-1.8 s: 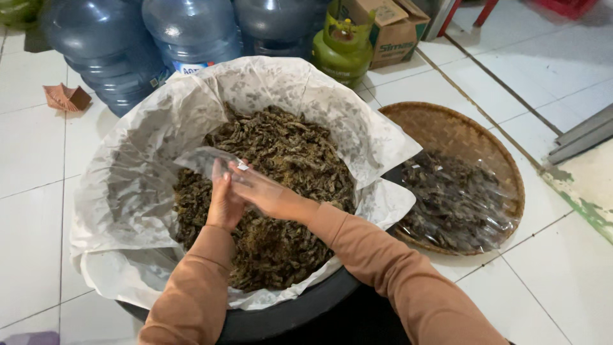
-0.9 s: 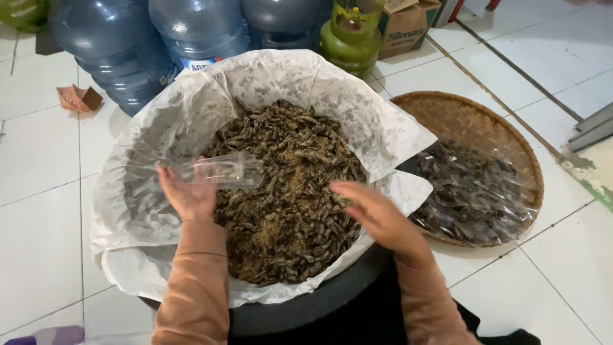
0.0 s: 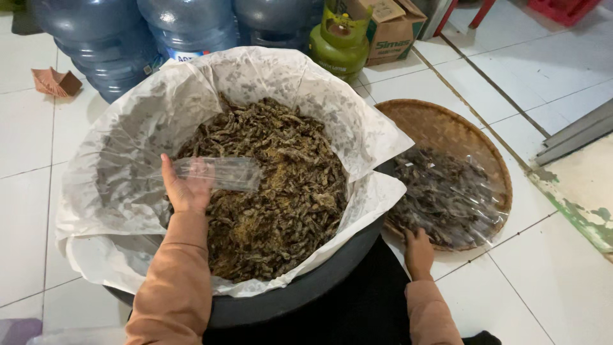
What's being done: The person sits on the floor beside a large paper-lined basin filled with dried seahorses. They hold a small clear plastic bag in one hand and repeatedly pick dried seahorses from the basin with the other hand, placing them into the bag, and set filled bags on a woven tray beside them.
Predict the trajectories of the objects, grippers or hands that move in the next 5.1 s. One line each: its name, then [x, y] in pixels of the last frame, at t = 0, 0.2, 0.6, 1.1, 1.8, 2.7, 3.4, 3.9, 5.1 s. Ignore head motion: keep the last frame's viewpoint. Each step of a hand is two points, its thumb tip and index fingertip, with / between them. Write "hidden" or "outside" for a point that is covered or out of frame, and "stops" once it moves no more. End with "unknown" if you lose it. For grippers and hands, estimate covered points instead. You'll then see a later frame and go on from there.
clear plastic bag: [213, 173] [215, 174] [211, 171] [193, 163] [165, 152] [214, 142] [178, 144] [196, 141] [196, 143]
round woven tray: [439, 174] [442, 178] [454, 193] stops
clump of dried seahorses: hidden hidden hidden hidden hidden [247, 89] [168, 161] [184, 164] hidden
left hand: [165, 159]/[174, 162] [166, 159]/[178, 160] [159, 159]/[170, 154] [128, 163]/[145, 161] [96, 168]/[125, 163] [156, 169]/[191, 163] [118, 177]/[146, 155] [135, 169]/[166, 153] [135, 182]/[170, 160]
right hand: [410, 238]/[408, 229] [451, 253]/[449, 248] [509, 181]/[516, 175] [279, 144]/[279, 124] [216, 195]/[196, 153] [237, 104]/[255, 92] [244, 128]/[247, 126] [245, 198]/[235, 185] [220, 116]/[226, 114]

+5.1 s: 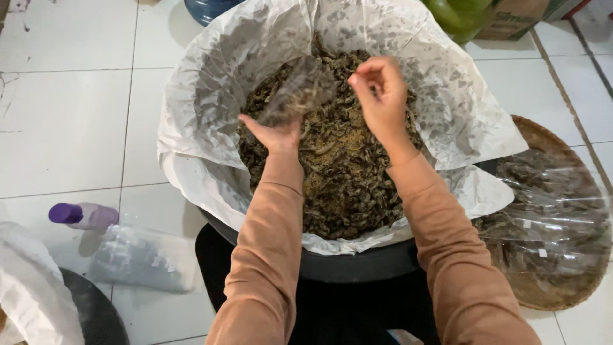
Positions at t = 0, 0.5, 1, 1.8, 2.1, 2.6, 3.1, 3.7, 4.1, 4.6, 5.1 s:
clear plastic bag: [297, 92] [251, 88] [279, 90] [328, 108] [327, 109] [313, 103] [298, 106] [300, 97] [279, 95] [292, 94] [309, 104]
clump of dried seahorses: hidden hidden [349, 97] [369, 103] hidden hidden hidden hidden hidden hidden hidden
left hand: [237, 118]/[266, 103] [199, 119]/[227, 92] [225, 113]/[245, 96] [265, 114]/[298, 96] [273, 111]/[295, 97] [269, 94]/[284, 83] [256, 101]/[269, 93] [274, 96]/[282, 89] [248, 99]/[260, 92] [252, 105]/[268, 95] [283, 106]/[294, 102]
right hand: [352, 76]/[359, 75] [274, 170]/[265, 142] [345, 114]/[349, 103] [370, 113]/[370, 96] [368, 103]/[373, 96] [342, 157]/[331, 138] [322, 160]/[315, 142] [340, 117]/[323, 114] [318, 152]/[315, 125] [355, 103]/[363, 78] [357, 94]/[366, 86]

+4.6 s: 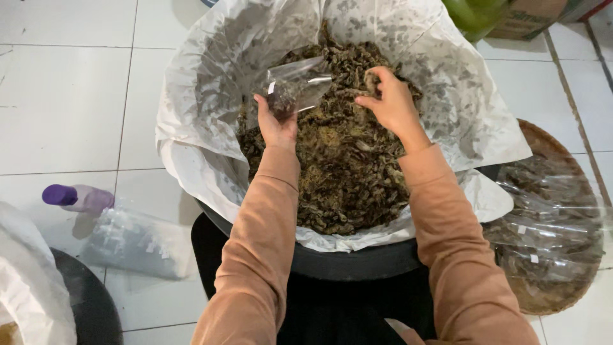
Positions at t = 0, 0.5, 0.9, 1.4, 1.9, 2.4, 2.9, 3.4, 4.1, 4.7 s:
clear plastic bag: [295, 86] [312, 98] [318, 99] [303, 90] [296, 90] [312, 90] [308, 89] [306, 96] [298, 93] [327, 98]
left hand: [253, 95]/[271, 86] [285, 98]/[297, 95] [290, 100]/[306, 92] [268, 97]/[285, 87] [258, 89]/[270, 79] [303, 92]/[316, 88] [283, 90]/[305, 85] [276, 92]/[293, 82] [276, 93]/[292, 81] [304, 97]/[324, 90]
right hand: [359, 100]/[368, 75] [361, 93]/[371, 85] [342, 116]/[330, 104] [352, 125]/[348, 108] [369, 96]/[369, 88] [348, 113]/[341, 96] [348, 113]/[352, 90] [361, 118]/[355, 110] [354, 124]/[346, 118] [346, 117]/[339, 103]

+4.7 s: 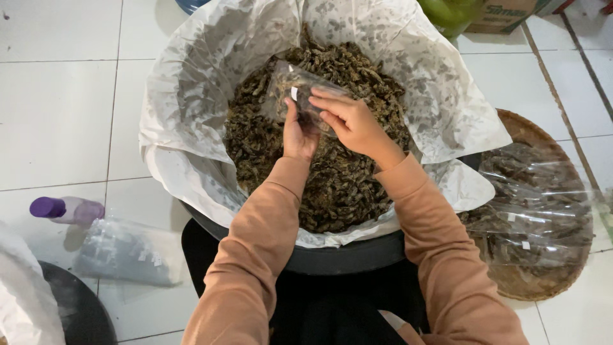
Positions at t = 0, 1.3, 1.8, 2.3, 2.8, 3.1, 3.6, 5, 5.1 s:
clear plastic bag: [305, 96] [286, 86] [295, 82] [258, 91] [268, 91] [268, 90] [296, 92] [273, 83] [266, 79]
dried seahorse: hidden hidden hidden hidden hidden [334, 86] [319, 106] hidden hidden
left hand: [285, 98]/[304, 90] [253, 91]/[277, 76] [269, 87]/[294, 74] [237, 93]/[250, 84] [247, 90]/[259, 82] [244, 94]/[256, 84] [277, 91]/[296, 84] [240, 93]/[253, 79] [232, 93]/[246, 78]
right hand: [321, 113]/[313, 99] [328, 110]/[328, 104] [324, 109]/[319, 102] [309, 136]/[301, 119] [300, 150]/[299, 136] [326, 89]/[333, 79] [325, 105]/[314, 92] [344, 78]/[341, 72] [349, 77]/[344, 71]

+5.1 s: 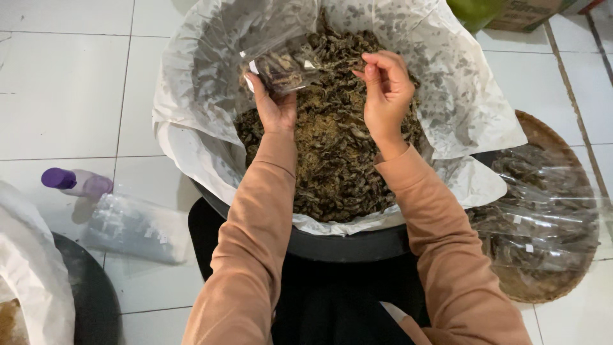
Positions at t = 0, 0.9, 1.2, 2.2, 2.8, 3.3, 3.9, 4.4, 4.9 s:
clear plastic bag: [282, 63] [320, 78] [421, 98] [535, 249] stops
clear plastic bag: hidden hidden hidden hidden [128, 232] [317, 109] [350, 95] [348, 111] [329, 71]
left hand: [247, 76]/[261, 62] [303, 74]/[323, 73] [415, 103]/[431, 111] [146, 195]/[117, 180] [146, 237]/[135, 235] [274, 67]/[270, 42] [344, 100]/[327, 98] [348, 105]/[346, 100] [326, 88]/[267, 47]
right hand: [368, 64]/[364, 58] [349, 92]/[347, 75] [451, 137]/[456, 103] [569, 263]/[559, 249] [493, 131]/[493, 125] [374, 90]/[372, 82] [376, 102]/[366, 94] [366, 118]/[354, 107] [344, 127]/[340, 96]

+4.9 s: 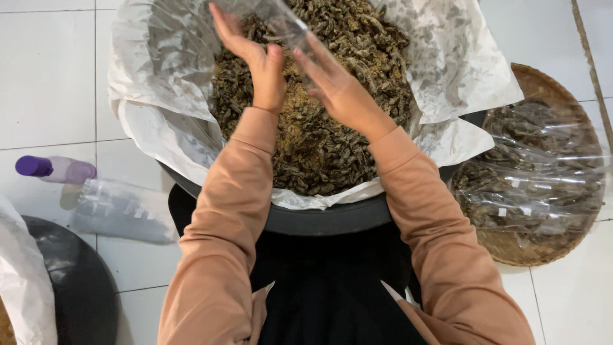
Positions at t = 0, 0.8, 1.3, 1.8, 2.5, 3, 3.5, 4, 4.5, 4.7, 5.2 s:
clear plastic bag: [283, 29] [142, 36] [204, 24] [233, 19] [267, 30] [256, 32] [259, 31] [231, 15] [239, 24] [232, 20] [217, 29]
clump of dried seahorses: hidden hidden hidden [292, 32] outside [305, 13] outside outside [256, 13] [245, 45] [237, 39]
left hand: [275, 47]/[211, 5] [73, 40]/[75, 23] [128, 14]/outside [181, 41]/[210, 34] [221, 48]/[248, 44] [213, 54]/[239, 36] [218, 55]/[245, 37] [188, 47]/[213, 22] [196, 47]/[223, 34] [191, 42]/[215, 23] [184, 54]/[211, 42]
right hand: [310, 92]/[299, 57] [268, 76]/[233, 67] [231, 75]/[219, 49] [288, 44]/[287, 26] outside [312, 27]/[308, 15] outside outside outside outside [261, 103]/[251, 64]

